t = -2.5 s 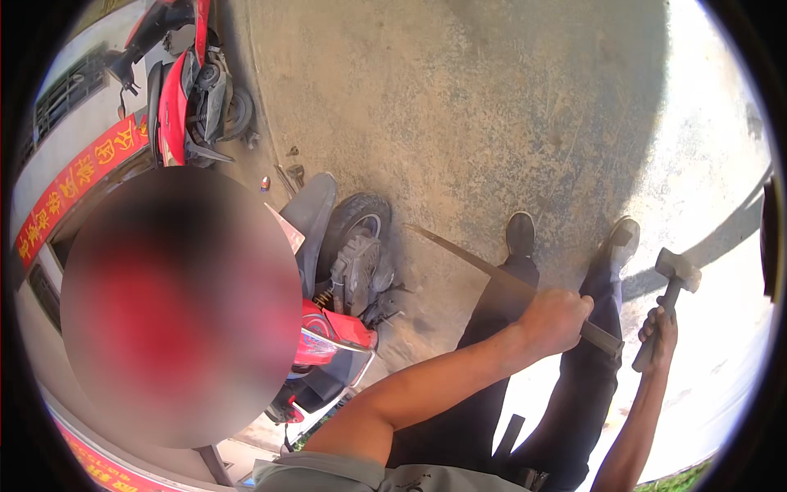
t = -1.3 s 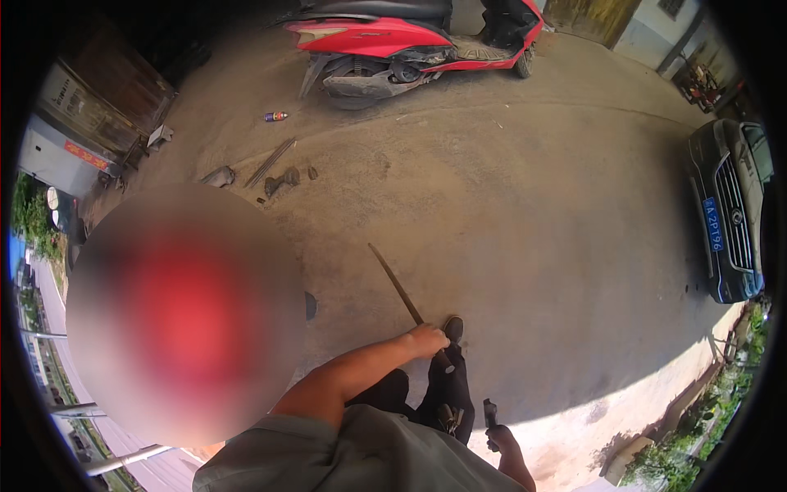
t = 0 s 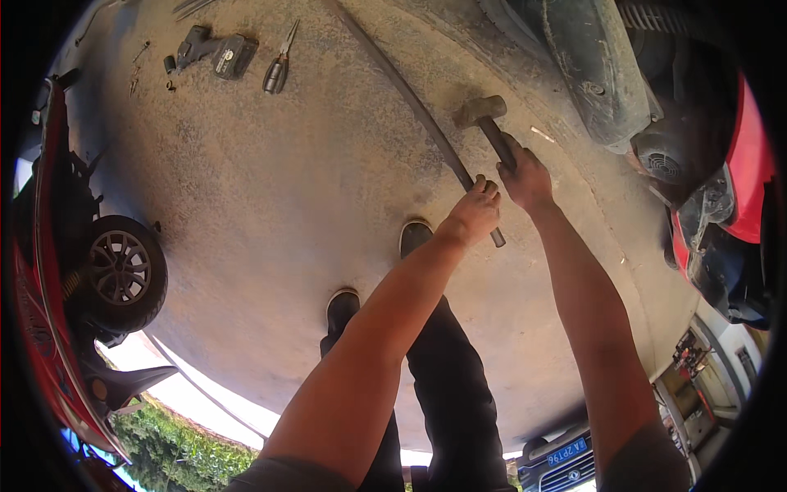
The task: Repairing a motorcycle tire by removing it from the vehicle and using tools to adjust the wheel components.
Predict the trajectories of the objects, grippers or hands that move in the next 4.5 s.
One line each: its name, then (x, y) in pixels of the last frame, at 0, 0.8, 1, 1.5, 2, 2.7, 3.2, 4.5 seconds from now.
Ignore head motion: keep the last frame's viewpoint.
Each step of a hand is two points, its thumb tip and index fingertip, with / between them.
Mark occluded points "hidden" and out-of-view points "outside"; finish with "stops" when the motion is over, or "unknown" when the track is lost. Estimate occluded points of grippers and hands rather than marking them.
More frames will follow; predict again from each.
long rusty steel rod: (424, 117) (410, 99) (410, 99) (410, 99) (410, 99) (410, 99) (410, 99) hidden
hammer: (492, 130) (457, 108) (445, 101) hidden hidden hidden hidden hidden
triangular metal bracket: hidden outside outside outside outside outside (119, 38) (86, 186)
left hand: (481, 219)/(478, 213) (245, 178)/(246, 176) (213, 113)/(216, 111) (171, 108)/(173, 98) (192, 177)/(192, 171) (211, 209)/(211, 204) (153, 231)/(155, 225) (190, 231)/(191, 228)
right hand: (503, 166)/(508, 133) (385, 71)/(403, 40) outside outside outside outside unknown

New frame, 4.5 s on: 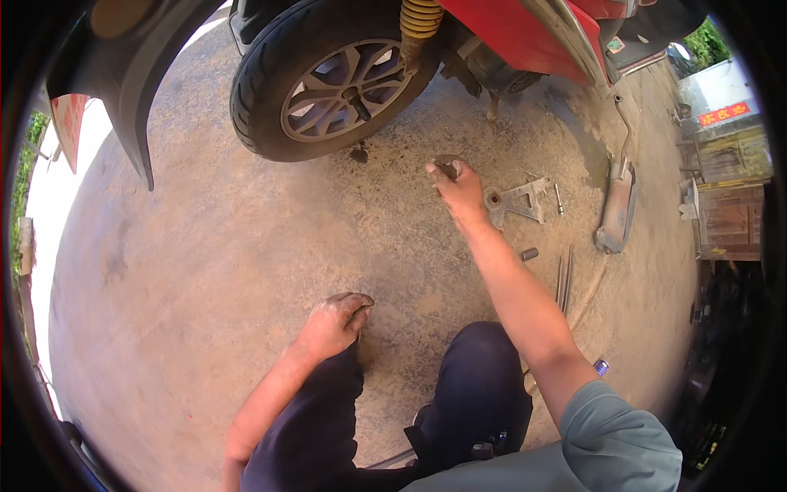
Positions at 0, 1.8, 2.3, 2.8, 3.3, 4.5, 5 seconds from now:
small metal spacer ring: (448, 169) (476, 229) (491, 234) stops
yellow spring shock absorber: (419, 22) (419, 22) (459, 12) (454, 19) hidden (429, 52) (429, 52)
left hand: (367, 311)/(368, 305) (348, 318)/(349, 311) (347, 320)/(347, 312) (324, 285)/(326, 279) (260, 122)/(229, 97) (293, 96)/(271, 49) (298, 114)/(260, 66)
right hand: (429, 167)/(434, 164) (469, 227)/(481, 206) (429, 29)/(430, 42) (436, 48)/(443, 57) (444, 52)/(447, 52) (432, 70)/(419, 65) (450, 77)/(438, 79)

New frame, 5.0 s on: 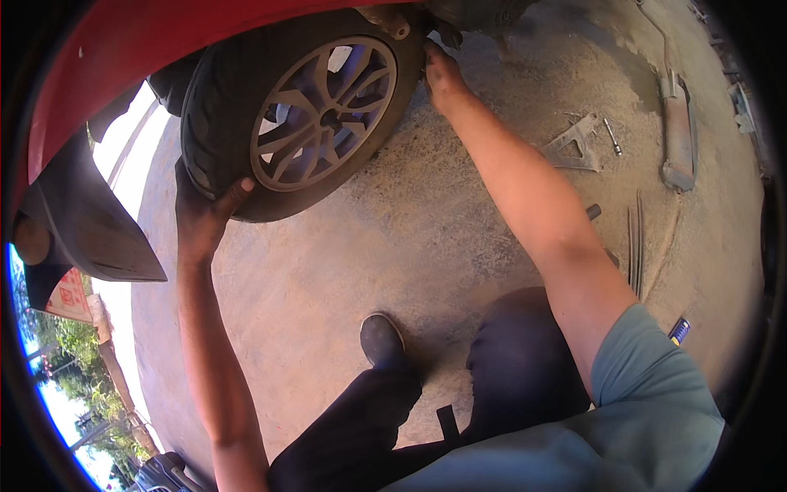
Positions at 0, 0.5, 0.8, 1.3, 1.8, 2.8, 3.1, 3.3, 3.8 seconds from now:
scooter wheel with tire: (312, 113) (302, 118) (325, 110) (286, 119) (333, 98) (314, 111) (328, 109) (336, 98) (314, 109)
yellow spring shock absorber: (385, 18) (350, 50) (368, 32) (328, 26) (328, 26) hidden hidden hidden hidden
left hand: (257, 174)/(210, 138) (272, 77)/(242, 27) (274, 73)/(255, 31) (194, 89)/(193, 66) (174, 88)/(177, 79) (241, 125)/(212, 64) (250, 124)/(214, 54) (257, 123)/(213, 50) (242, 123)/(199, 64)
right hand: (430, 37)/(419, 44) (380, 9)/(365, 12) (392, 5)/(381, 11) (410, 72)/(412, 74) (404, 60)/(392, 56) outside outside outside (393, 27)/(384, 37)

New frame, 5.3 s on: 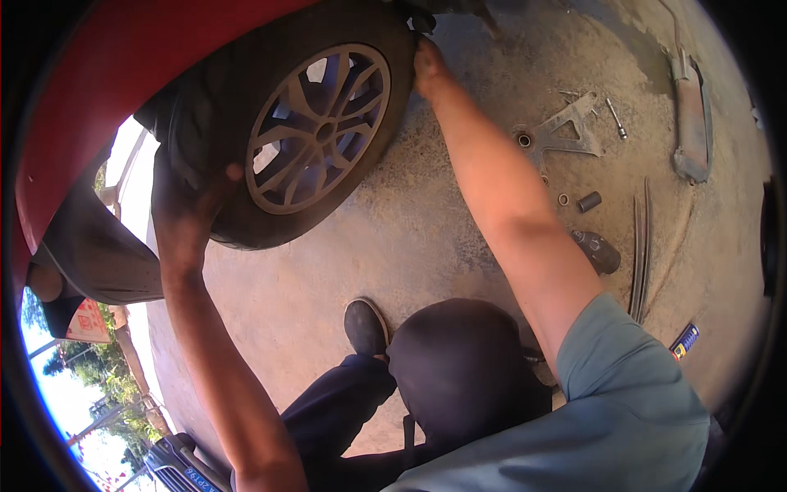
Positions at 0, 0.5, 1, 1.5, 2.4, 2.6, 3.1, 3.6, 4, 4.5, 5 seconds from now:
scooter wheel with tire: (305, 128) (301, 135) (308, 136) (323, 130) (297, 145) (294, 141) (283, 159) (289, 148) (307, 134) stops
flat steel tire levers: (648, 250) (648, 250) (648, 250) (648, 250) (645, 249) (615, 250) (501, 322) (645, 86) (667, 120) (696, 177) (683, 127)
left hand: (230, 164)/(180, 116) (229, 164)/(191, 129) (244, 184)/(192, 161) (243, 201)/(201, 155) (253, 207)/(192, 153) (253, 203)/(193, 150) (258, 207)/(199, 149) (257, 204)/(195, 148) (254, 217)/(192, 163) (257, 219)/(195, 164) (261, 227)/(195, 173)
right hand: (403, 32)/(387, 36) (411, 36)/(394, 36) (411, 36)/(396, 36) (438, 72)/(435, 69) (646, 290)/(650, 286) (633, 267)/(639, 251) (605, 170)/(603, 151) (637, 56)/(649, 49) outside (642, 95)/(655, 103) outside/(634, 5)

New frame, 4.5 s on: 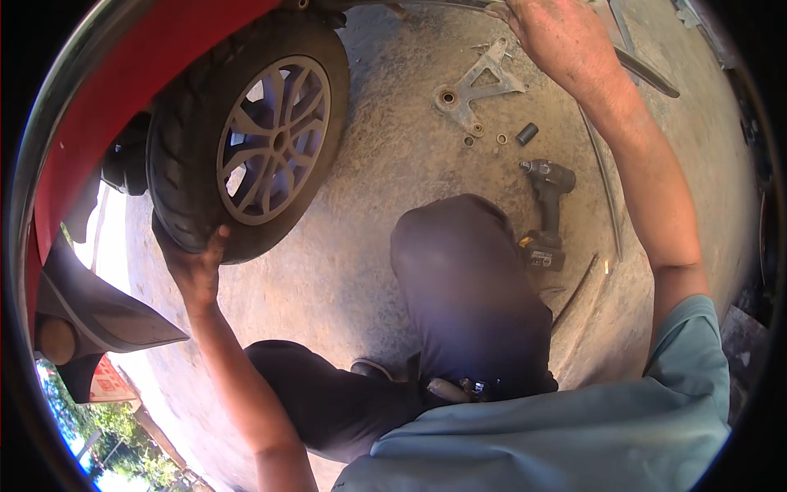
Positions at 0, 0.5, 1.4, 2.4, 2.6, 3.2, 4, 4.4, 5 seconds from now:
scooter wheel with tire: (256, 139) (254, 141) (250, 143) (258, 147) (279, 193) (281, 207) (383, 283) (375, 253) (370, 277)
flat steel tire levers: (498, 11) outside outside outside outside (498, 58) (561, 332) stops
left hand: (229, 226)/(164, 198) (234, 233)/(166, 205) (234, 235)/(174, 218) (211, 244)/(219, 219) (239, 279)/(240, 249) (293, 280)/(194, 235) (417, 317)/(460, 249) (457, 286)/(478, 215) (457, 303)/(460, 232)
right hand: (523, 17)/(539, 20) outside outside outside outside (526, 69)/(543, 74) (553, 353)/(563, 352) (540, 366)/(549, 359) (519, 335)/(495, 294)

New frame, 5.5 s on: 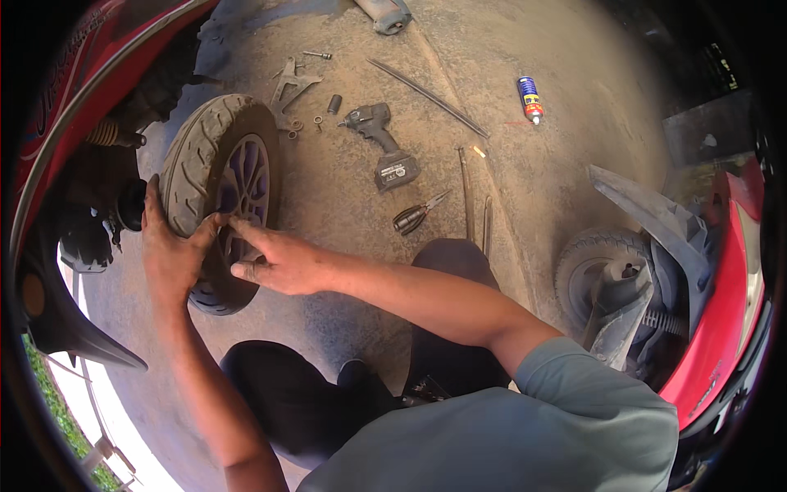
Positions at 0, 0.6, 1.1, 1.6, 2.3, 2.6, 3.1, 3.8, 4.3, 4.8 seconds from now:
scooter wheel with tire: (224, 197) (245, 187) (237, 186) (226, 191) (217, 212) (208, 205) (257, 257) (253, 270) (248, 274) (247, 274)
lubricant spray can: (530, 98) (530, 98) (526, 100) (460, 80) (300, 167) (284, 123) (240, 170) (146, 243) (147, 245) (148, 238)
left hand: (208, 219)/(154, 178) (216, 243)/(175, 177) (209, 233)/(161, 194) (210, 228)/(158, 191) (236, 220)/(179, 167) (248, 222)/(208, 174) (305, 250)/(300, 203) (294, 239)/(295, 207) (285, 242)/(290, 212) (283, 243)/(289, 214)
right hand: (239, 269)/(237, 218) (493, 109)/(505, 98) (516, 110)/(531, 104) (496, 76)/(474, 72) (363, 114)/(317, 133) (364, 76)/(289, 96) (230, 206)/(158, 176) (139, 266)/(109, 264) (140, 270)/(112, 266) (137, 259)/(109, 255)

